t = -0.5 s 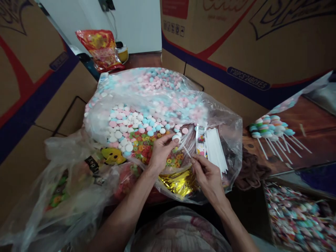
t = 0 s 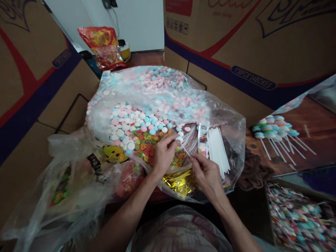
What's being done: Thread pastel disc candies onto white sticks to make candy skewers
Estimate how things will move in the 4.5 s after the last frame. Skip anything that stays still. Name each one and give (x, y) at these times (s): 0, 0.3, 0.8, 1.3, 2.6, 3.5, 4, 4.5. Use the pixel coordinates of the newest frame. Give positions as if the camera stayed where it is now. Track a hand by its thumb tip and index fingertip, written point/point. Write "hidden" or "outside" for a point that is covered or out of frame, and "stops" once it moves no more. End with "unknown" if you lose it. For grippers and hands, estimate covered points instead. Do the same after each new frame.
white skewer stick: (186, 152) (186, 151) (195, 149) (198, 155) (188, 156) (197, 146) stops
white and blue disc candy: (179, 139) (180, 142) (194, 147) (198, 153) (187, 154) (196, 145) (197, 148) (198, 148)
orange ring candy: hidden hidden hidden hidden (180, 143) (195, 141) stops
left hand: (180, 140)/(181, 134) (179, 141)/(182, 136) (181, 152)/(187, 150) (183, 155)/(186, 156) (180, 144)/(182, 140) (178, 134)/(183, 132) (182, 130)/(185, 127) (186, 131)/(189, 130)
right hand: (191, 157)/(185, 157) (189, 154)/(184, 156) (196, 153)/(194, 157) (201, 160)/(198, 164) (192, 161)/(187, 161) (198, 150)/(197, 156) (198, 153)/(197, 159) (200, 153)/(198, 158)

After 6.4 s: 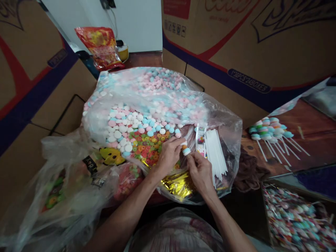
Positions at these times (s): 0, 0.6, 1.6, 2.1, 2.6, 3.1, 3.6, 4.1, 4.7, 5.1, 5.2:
white skewer stick: (187, 152) (193, 147) (189, 150) (189, 152) (184, 150) (184, 152) (183, 154) (185, 152) (191, 148) stops
white and blue disc candy: (186, 151) (194, 149) (191, 153) (190, 154) (185, 152) (185, 154) (183, 155) (185, 152) (192, 151) stops
orange ring candy: (185, 147) (192, 145) (189, 150) (188, 151) (183, 148) (182, 150) (182, 152) (185, 149) (191, 147) stops
pink and white disc candy: (184, 143) (191, 142) (187, 146) (186, 147) (180, 144) (179, 146) (180, 148) (184, 146) (188, 144) stops
small ring candy: hidden hidden hidden hidden (174, 138) (174, 141) (178, 143) (183, 143) (186, 140) stops
left hand: (180, 144)/(188, 140) (170, 136)/(175, 134) (171, 144)/(173, 146) (171, 147)/(176, 145) (176, 141)/(172, 137) (177, 142)/(176, 138) (176, 144)/(178, 142) (182, 145)/(185, 142) (177, 137)/(179, 137) (178, 130)/(181, 131) (176, 130)/(180, 132)
right hand: (189, 155)/(189, 164) (195, 152)/(195, 160) (193, 158)/(191, 164) (193, 158)/(191, 164) (190, 160)/(186, 156) (190, 162)/(186, 159) (189, 163)/(186, 166) (186, 157)/(183, 160) (194, 155)/(193, 162) stops

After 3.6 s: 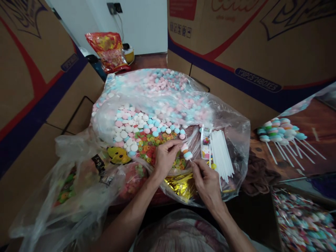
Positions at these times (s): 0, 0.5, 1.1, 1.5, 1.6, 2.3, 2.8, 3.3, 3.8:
white skewer stick: (187, 154) (189, 152) (195, 148) (195, 148) (195, 148) (193, 150) stops
white and blue disc candy: (188, 155) (189, 153) (197, 151) (197, 151) (197, 151) (195, 154) stops
orange ring candy: (186, 152) (189, 149) (195, 148) (195, 147) (195, 148) (193, 150) stops
pink and white disc candy: (184, 148) (189, 146) (193, 144) (194, 144) (194, 144) (191, 146) stops
small ring candy: (182, 143) (187, 144) (190, 140) (191, 140) (191, 140) (189, 142) (186, 144) stops
pink and white disc candy: (182, 137) (182, 137) (182, 137) (185, 131) (184, 131) (183, 136) (182, 139) (186, 141) (187, 143)
left hand: (181, 144)/(183, 142) (186, 145)/(190, 143) (182, 138)/(183, 138) (182, 131)/(185, 132) (181, 131)/(184, 132) (183, 137)/(184, 132) (182, 140)/(185, 135) (183, 141)/(190, 138) (185, 143)/(191, 139)
right hand: (193, 164)/(190, 167) (190, 157)/(188, 161) (199, 155)/(198, 162) (199, 155)/(197, 161) (199, 155)/(197, 161) (198, 158)/(196, 164) (195, 159)/(194, 165) stops

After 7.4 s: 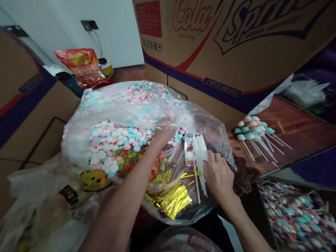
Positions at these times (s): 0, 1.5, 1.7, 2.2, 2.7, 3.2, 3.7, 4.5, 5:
white skewer stick: hidden (189, 164) (188, 165) (189, 164) (173, 170) (172, 183) (176, 176) (183, 175) (177, 175)
white and blue disc candy: hidden (178, 164) (180, 166) (176, 163) (164, 159) (167, 174) (175, 174) (182, 173) (177, 174)
left hand: (177, 127)/(176, 126) (176, 164)/(179, 163) (180, 168)/(183, 164) (176, 166)/(179, 159) (165, 160)/(165, 154) (164, 177)/(169, 169) (157, 170)/(163, 165) (167, 165)/(171, 164) (165, 165)/(165, 163)
right hand: (208, 160)/(208, 157) (195, 172)/(192, 174) (194, 173)/(190, 173) (194, 174)/(191, 175) (181, 179)/(175, 174) (177, 189)/(171, 186) (179, 181)/(176, 182) (187, 180)/(182, 179) (182, 182)/(178, 182)

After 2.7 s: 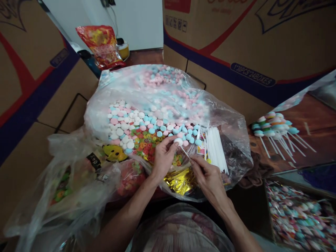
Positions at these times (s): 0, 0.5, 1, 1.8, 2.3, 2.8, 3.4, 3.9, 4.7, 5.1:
white skewer stick: (185, 153) (184, 164) (188, 159) (194, 158) (188, 158) (185, 157) (186, 158) (184, 161) (193, 157) (191, 158)
white and blue disc candy: (178, 141) (179, 155) (187, 156) (194, 157) (188, 157) (185, 157) (185, 156) (181, 156) (193, 156) (190, 156)
red ring candy: hidden hidden hidden hidden (177, 146) (176, 145) (179, 148) (179, 152) (191, 152) (189, 153)
left hand: (179, 142)/(179, 137) (176, 157)/(181, 151) (170, 150)/(176, 148) (179, 148)/(182, 149) (178, 148)/(178, 146) (180, 148)/(176, 143) (181, 150)/(180, 146) (179, 148)/(169, 143) (175, 140)/(176, 138) (173, 140)/(176, 141)
right hand: (193, 161)/(187, 157) (189, 169)/(182, 167) (191, 163)/(186, 164) (198, 163)/(193, 162) (193, 165)/(188, 164) (190, 165)/(185, 162) (190, 164)/(187, 166) (188, 166)/(183, 167) (195, 161)/(193, 166) (193, 162)/(191, 166)

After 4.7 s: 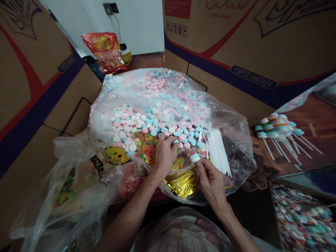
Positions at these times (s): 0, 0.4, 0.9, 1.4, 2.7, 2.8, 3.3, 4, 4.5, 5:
white skewer stick: (195, 159) (193, 160) (190, 161) (186, 160) (202, 152) (200, 154) (200, 154) (197, 155) (196, 156) (183, 160)
white and blue disc candy: (195, 157) (192, 158) (189, 160) (186, 160) (203, 154) (201, 156) (201, 157) (199, 158) (198, 159) (186, 164)
red ring candy: (193, 154) (191, 155) (187, 157) (184, 156) (201, 150) (199, 152) (199, 154) (196, 155) (195, 155) (182, 159)
blue disc candy: (176, 141) (176, 141) (173, 143) (175, 143) (199, 146) (197, 149) (196, 149) (194, 150) (192, 150) (179, 155)
left hand: (177, 142)/(178, 140) (175, 142)/(178, 142) (173, 146)/(176, 139) (175, 145)/(176, 139) (168, 146)/(173, 144) (171, 148)/(175, 148) (176, 150)/(181, 149) (178, 165)/(182, 172) (178, 166)/(184, 169) (174, 147)/(173, 143)
right hand: (198, 163)/(196, 168) (195, 164)/(193, 168) (193, 166)/(190, 171) (190, 165)/(186, 167) (204, 159)/(206, 168) (203, 161)/(203, 169) (204, 163)/(203, 169) (201, 163)/(200, 168) (200, 163)/(198, 169) (190, 168)/(188, 175)

